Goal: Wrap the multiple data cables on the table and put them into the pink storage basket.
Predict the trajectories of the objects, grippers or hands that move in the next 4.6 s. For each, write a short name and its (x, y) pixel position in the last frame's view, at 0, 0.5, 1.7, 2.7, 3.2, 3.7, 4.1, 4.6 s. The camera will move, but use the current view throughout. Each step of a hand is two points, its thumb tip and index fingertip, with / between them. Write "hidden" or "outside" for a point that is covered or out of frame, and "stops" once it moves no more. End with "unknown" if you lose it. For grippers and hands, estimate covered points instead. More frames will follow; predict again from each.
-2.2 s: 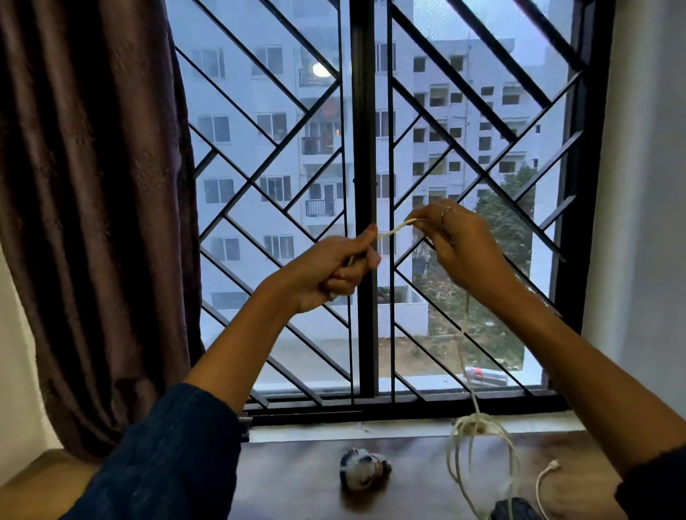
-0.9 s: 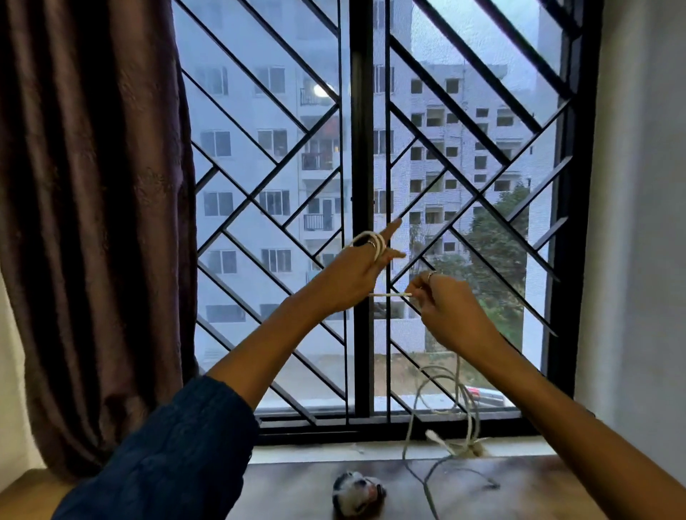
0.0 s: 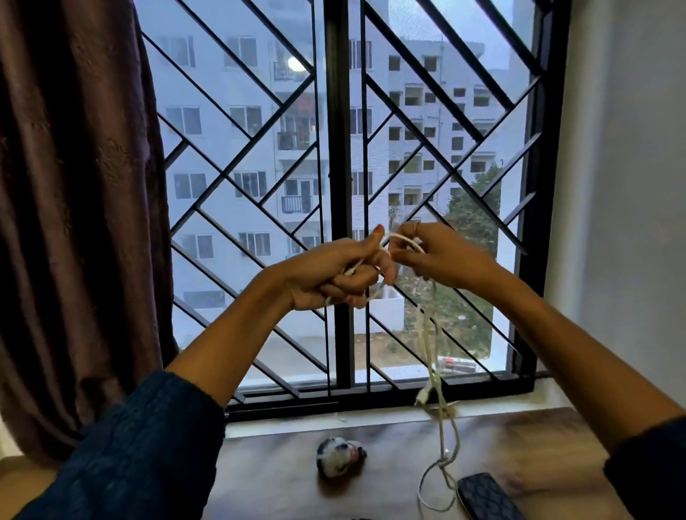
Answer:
white data cable: (388, 247) (374, 236) (408, 292) (425, 276) (389, 299) (395, 289) (423, 284) (446, 296)
cream data cable: (442, 450) (461, 423) (458, 377) (502, 434) (481, 436) (477, 456) (480, 496) (534, 497)
left hand: (385, 225)/(406, 278) (369, 185)/(383, 153) (383, 263)/(364, 260) (427, 268)/(408, 260) (382, 299)/(362, 298) (396, 296)/(389, 307) (422, 279)/(401, 295) (473, 283)/(478, 325)
right hand: (386, 257)/(393, 259) (412, 308)/(406, 311) (498, 350)/(504, 365) (475, 337)/(462, 354) (498, 384)/(507, 393) (546, 429)/(553, 433) (438, 314)/(421, 345) (462, 280)/(456, 303)

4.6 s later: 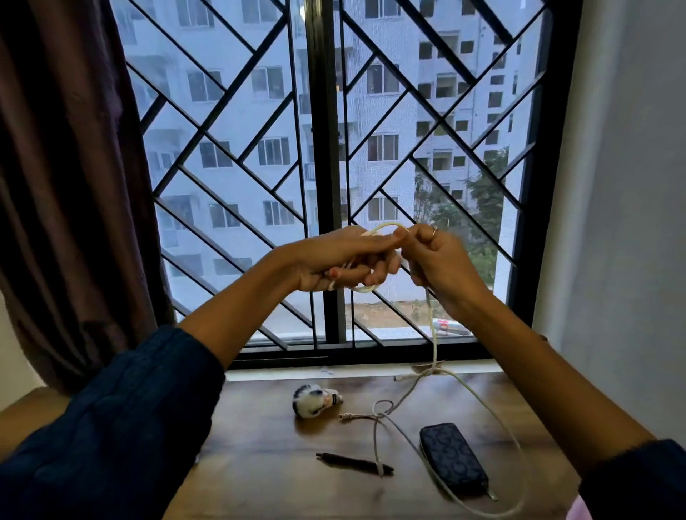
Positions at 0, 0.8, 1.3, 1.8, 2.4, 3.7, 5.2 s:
white data cable: (377, 241) (412, 253) (401, 244) (383, 253) (421, 287) outside (650, 518)
cream data cable: (429, 429) (413, 427) (417, 490) stops
left hand: (401, 228)/(401, 269) (434, 269)/(454, 234) (416, 279)/(386, 263) (395, 280)/(376, 273) (424, 247)/(427, 291) (551, 470)/(551, 501) (645, 518)/(638, 515)
right hand: (398, 226)/(395, 251) (401, 297)/(402, 308) (423, 290)/(417, 306) (435, 292)/(438, 307) (450, 258)/(432, 273) outside/(546, 511) outside

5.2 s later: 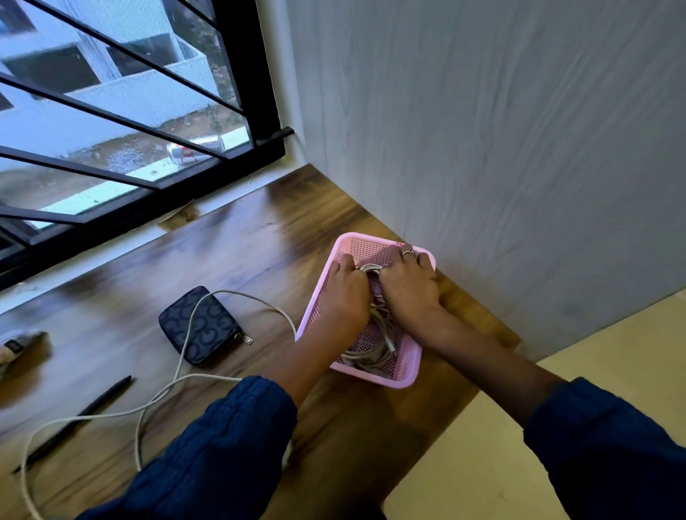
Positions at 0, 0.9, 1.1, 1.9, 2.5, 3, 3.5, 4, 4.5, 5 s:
white data cable: (372, 273) (351, 284) (391, 285) stops
cream data cable: (166, 388) (166, 388) (166, 388) (166, 388) (74, 376) outside outside outside hidden outside
left hand: (362, 289)/(359, 286) (345, 304)/(350, 268) (298, 314)/(300, 273) (58, 419)/(51, 384) outside outside outside outside unknown
right hand: (392, 269)/(388, 260) (346, 279)/(348, 244) (310, 298)/(309, 247) (125, 418)/(134, 372) (49, 365)/(63, 362) (86, 265)/(87, 267) outside outside unknown

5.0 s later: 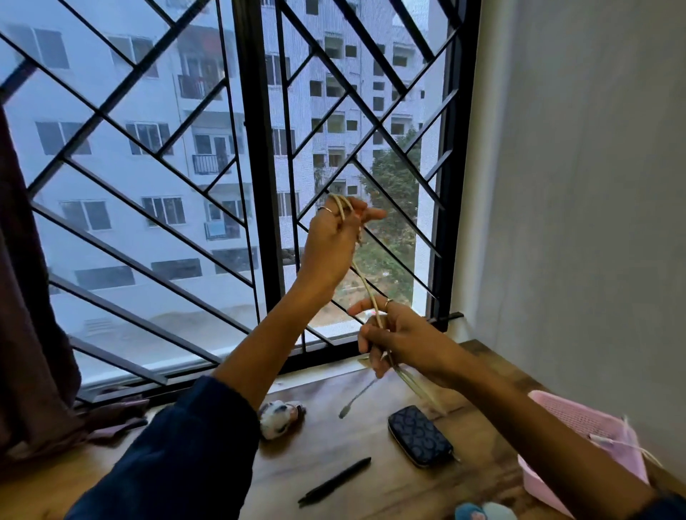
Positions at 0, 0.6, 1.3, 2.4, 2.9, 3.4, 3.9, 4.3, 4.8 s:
cream data cable: (359, 268) (359, 284) (322, 258) (374, 298) (395, 292) (395, 289) (439, 341) (471, 358) (520, 454)
left hand: (353, 216)/(366, 214) (376, 286)/(353, 306) (323, 237)/(325, 252) (378, 296)/(385, 311) (392, 262)/(415, 284) (409, 300)/(421, 303) (447, 323)/(463, 355) (470, 314)/(473, 356) (527, 410)/(543, 442)
right hand: (363, 324)/(351, 315) (374, 282)/(384, 314) (445, 266)/(458, 299) (385, 309)/(391, 315) (417, 285)/(414, 297) (414, 362)/(407, 367) (459, 315)/(445, 311) (484, 330)/(473, 326) (558, 442)/(534, 433)

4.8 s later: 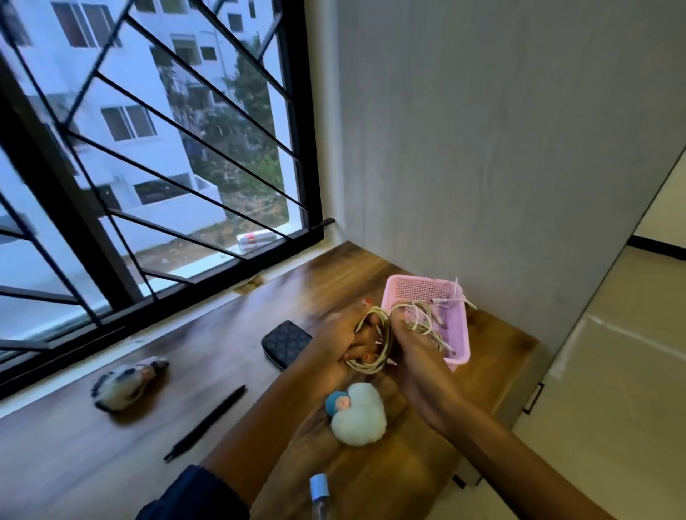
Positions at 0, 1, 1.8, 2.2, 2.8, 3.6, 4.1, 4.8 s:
white data cable: (429, 313) (429, 313) (446, 310) (449, 301) (414, 306) (416, 305) (414, 306) (421, 296)
cream data cable: (369, 340) (416, 332) (421, 346) (426, 343) (431, 340) (428, 341) (423, 343) (430, 349)
left hand: (369, 301)/(380, 327) (404, 332)/(398, 328) (408, 332)/(401, 327) (411, 337)/(413, 311) (431, 329)/(421, 317) (438, 346)/(420, 298) (438, 352)/(420, 304) (431, 322)/(429, 297)
right hand: (393, 322)/(374, 320) (426, 320)/(423, 313) (471, 307)/(463, 291) (472, 292)/(468, 288) (446, 313)/(431, 310) (424, 332)/(421, 299) (424, 341)/(422, 305) (436, 316)/(426, 312)

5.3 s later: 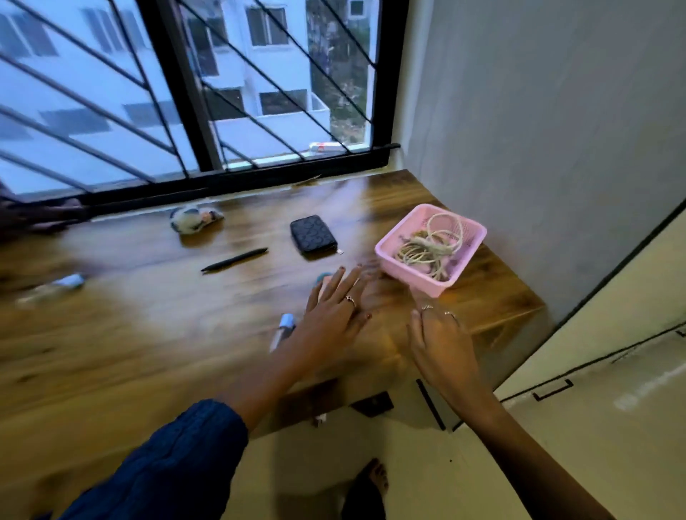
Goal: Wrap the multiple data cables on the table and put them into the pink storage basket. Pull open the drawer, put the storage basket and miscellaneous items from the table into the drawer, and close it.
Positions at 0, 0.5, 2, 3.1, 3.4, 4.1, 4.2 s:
wooden drawer: (397, 370) (362, 388) (395, 415) (400, 481) (393, 474) stops
left hand: (368, 309)/(367, 271) (278, 405)/(263, 346) outside/(245, 484) outside outside/(394, 485) (399, 347)/(391, 312) (398, 348)/(390, 315)
right hand: (419, 308)/(409, 298) (351, 410)/(340, 441) (384, 489)/(434, 468) outside outside/(456, 505) (440, 275)/(437, 285) (437, 277)/(435, 279)

